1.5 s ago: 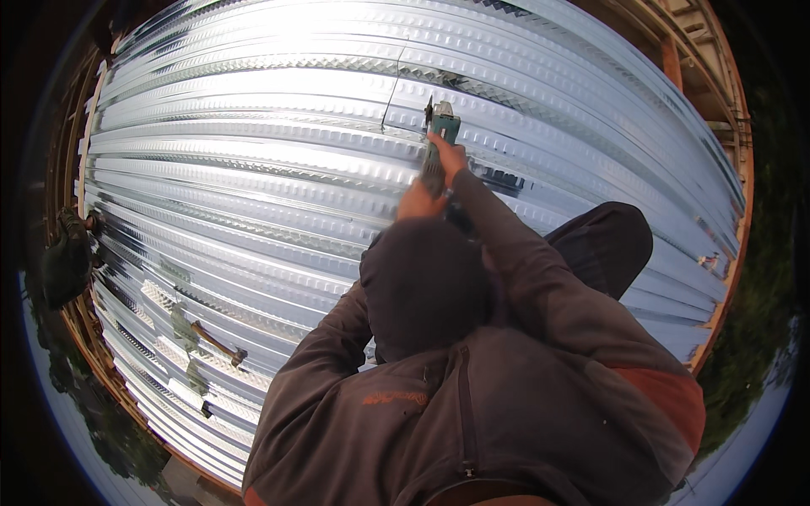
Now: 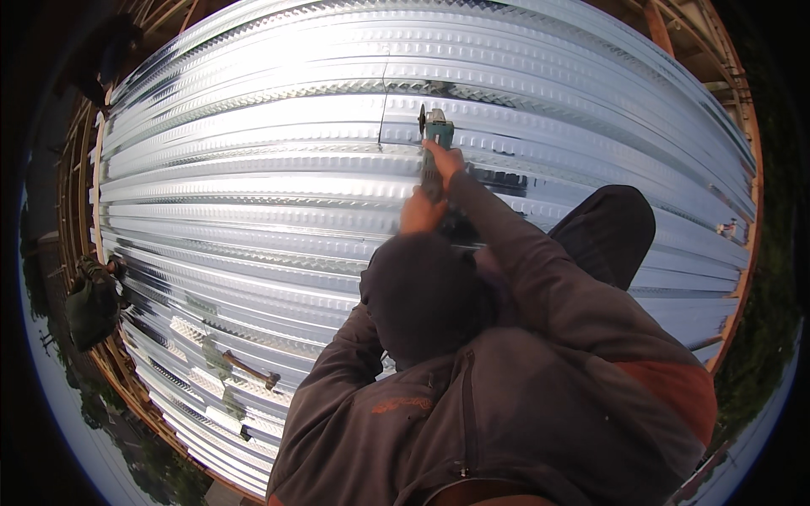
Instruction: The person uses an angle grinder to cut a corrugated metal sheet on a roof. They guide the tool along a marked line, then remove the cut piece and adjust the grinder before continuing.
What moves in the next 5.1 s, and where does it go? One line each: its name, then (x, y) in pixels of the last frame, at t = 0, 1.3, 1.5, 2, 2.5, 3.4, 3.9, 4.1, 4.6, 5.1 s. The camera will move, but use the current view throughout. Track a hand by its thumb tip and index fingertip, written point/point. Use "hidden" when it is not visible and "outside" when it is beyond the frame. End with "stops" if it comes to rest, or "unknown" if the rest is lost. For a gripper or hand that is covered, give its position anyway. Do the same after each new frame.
teal angle grinder: (435, 151) (437, 139) (436, 140) (437, 134) (438, 135) (437, 131) (437, 133) (437, 132) (438, 132) (436, 125)
left hand: (446, 201)/(423, 198) (448, 187)/(426, 183) (448, 188)/(425, 184) (450, 183)/(427, 180) stops
right hand: (425, 141)/(428, 152) (426, 130)/(430, 143) (427, 131)/(430, 144) (427, 127)/(431, 140) (425, 128)/(430, 140) (428, 125)/(433, 138) (425, 127)/(431, 140) (426, 127)/(435, 139) (427, 125)/(436, 137) (426, 121)/(441, 132)

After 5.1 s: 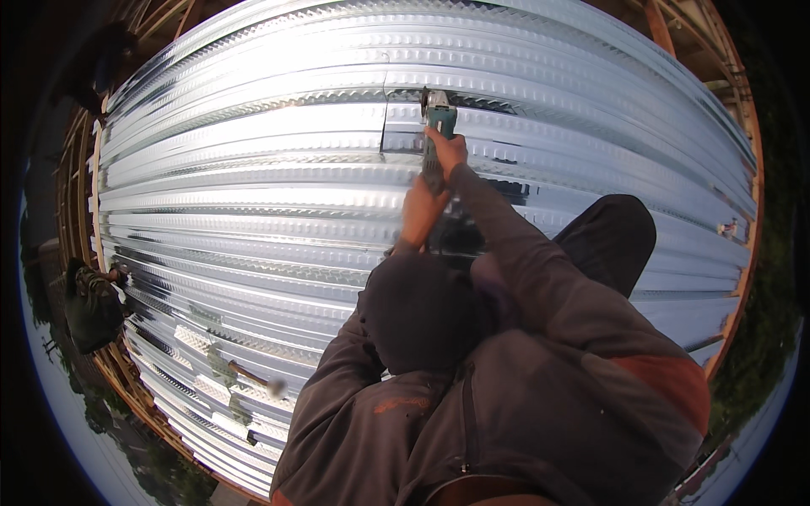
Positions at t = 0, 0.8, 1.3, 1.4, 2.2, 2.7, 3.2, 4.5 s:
teal angle grinder: (438, 133) (438, 126) (439, 121) (439, 118) (442, 96) (442, 85) (440, 72) (440, 43)
left hand: (450, 190)/(426, 186) (451, 184)/(428, 180) (451, 179)/(428, 175) (452, 176)/(428, 172) (456, 152)/(431, 148) (458, 140)/(434, 136) (458, 123)/(432, 121) (465, 59)/(449, 70)
right hand: (427, 129)/(442, 139) (428, 123)/(440, 135) (428, 118)/(440, 128) (428, 115)/(441, 125) (429, 92)/(441, 98) (430, 79)/(436, 89) (431, 68)/(437, 80) (426, 34)/(427, 43)

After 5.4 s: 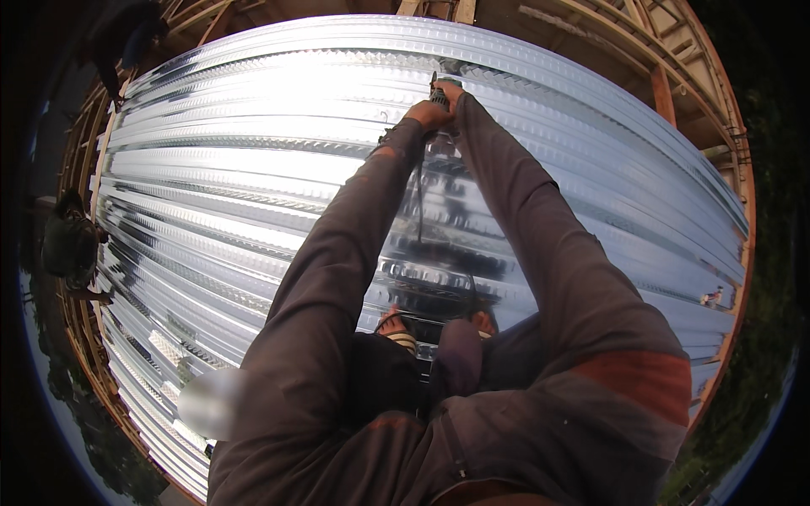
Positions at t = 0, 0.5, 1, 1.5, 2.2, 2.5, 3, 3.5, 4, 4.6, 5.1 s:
left hand: (458, 110)/(439, 128) (456, 105)/(442, 114) (459, 121)/(444, 123) (458, 139)/(443, 144) (459, 132)/(442, 134) (456, 140)/(445, 139) (465, 129)/(451, 137) (460, 130)/(445, 139) (452, 134)/(443, 140) stops
right hand: (430, 80)/(428, 88) (435, 69)/(434, 79) (437, 83)/(434, 89) (437, 94)/(436, 103) (437, 90)/(435, 103) (439, 93)/(439, 102) (439, 91)/(439, 100) (433, 91)/(434, 101) stops

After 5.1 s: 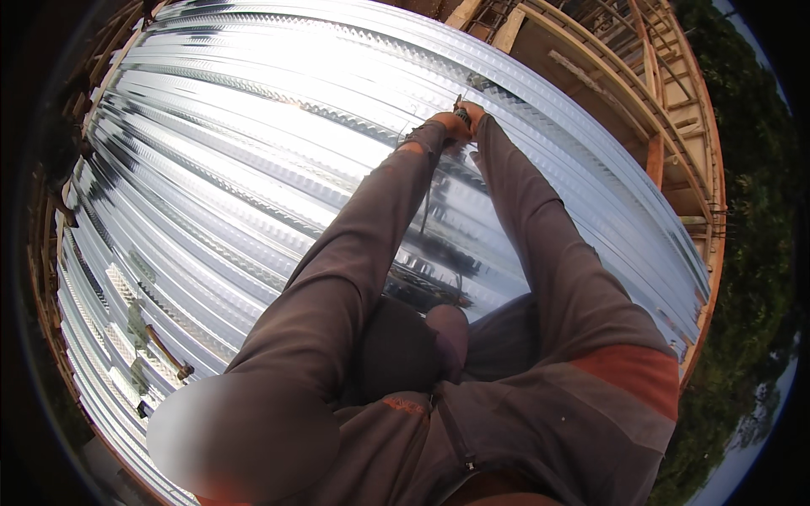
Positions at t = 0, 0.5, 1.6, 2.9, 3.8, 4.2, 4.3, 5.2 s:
teal angle grinder: (462, 114) (461, 113) (481, 171) (218, 505) (306, 295) (394, 211) (405, 202) (470, 137)
left hand: (468, 143)/(457, 147) (471, 141)/(459, 144) (444, 211)/(432, 189) outside (325, 397)/(293, 381) (395, 313)/(349, 297) (406, 302)/(361, 286) (467, 187)/(446, 176)
right hand: (456, 100)/(452, 105) (455, 101)/(450, 107) (472, 161)/(472, 163) (709, 438)/(648, 427) (750, 316)/(705, 335) (598, 190)/(558, 214) (575, 182)/(536, 212) (462, 132)/(456, 140)

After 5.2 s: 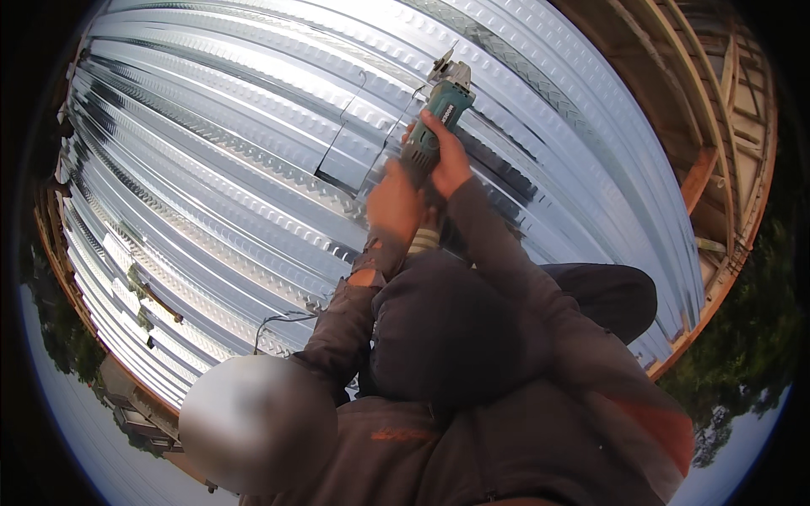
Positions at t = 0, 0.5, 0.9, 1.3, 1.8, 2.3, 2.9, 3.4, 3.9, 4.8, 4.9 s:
teal angle grinder: (438, 120) (441, 103) (435, 107) (437, 106) (434, 104) (436, 105) (436, 101) (436, 100) (432, 96) (430, 124) (416, 135)
left hand: (420, 190)/(395, 174) (425, 158)/(405, 144) (424, 154)/(406, 147) (426, 149)/(413, 146) (422, 152)/(410, 150) (418, 151)/(411, 151) (423, 149)/(411, 148) (422, 143)/(410, 141) (419, 144)/(399, 125) (411, 189)/(381, 172) (396, 204)/(371, 180)
right hand: (425, 117)/(419, 120) (431, 101)/(422, 109) (429, 97)/(417, 111) (432, 95)/(420, 108) (426, 95)/(416, 107) (427, 96)/(416, 104) (429, 93)/(417, 106) (425, 88)/(413, 102) (418, 76)/(407, 89) (415, 121)/(405, 127) (396, 138)/(391, 142)

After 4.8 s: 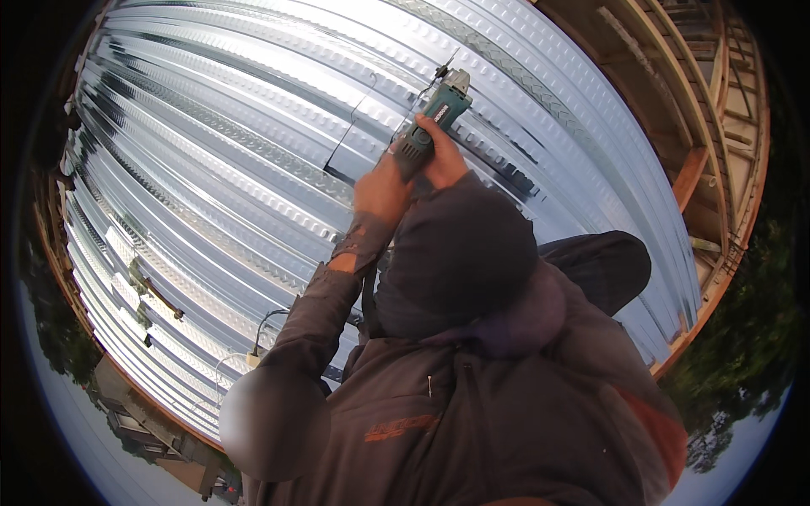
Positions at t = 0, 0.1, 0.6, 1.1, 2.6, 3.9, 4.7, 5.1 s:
teal angle grinder: (434, 121) (421, 131) (408, 160) (401, 165) (402, 157) (437, 117) (452, 83) (452, 84)
left hand: (416, 181)/(389, 164) (402, 195)/(379, 173) (393, 226)/(372, 213) (384, 230)/(361, 220) unknown
right hand: (421, 118)/(411, 124) (403, 134)/(398, 139) (389, 173)/(389, 171) (382, 176)/(382, 175) (382, 170)/(385, 170) (417, 123)/(417, 125) (435, 86)/(433, 92) (436, 87)/(435, 93)

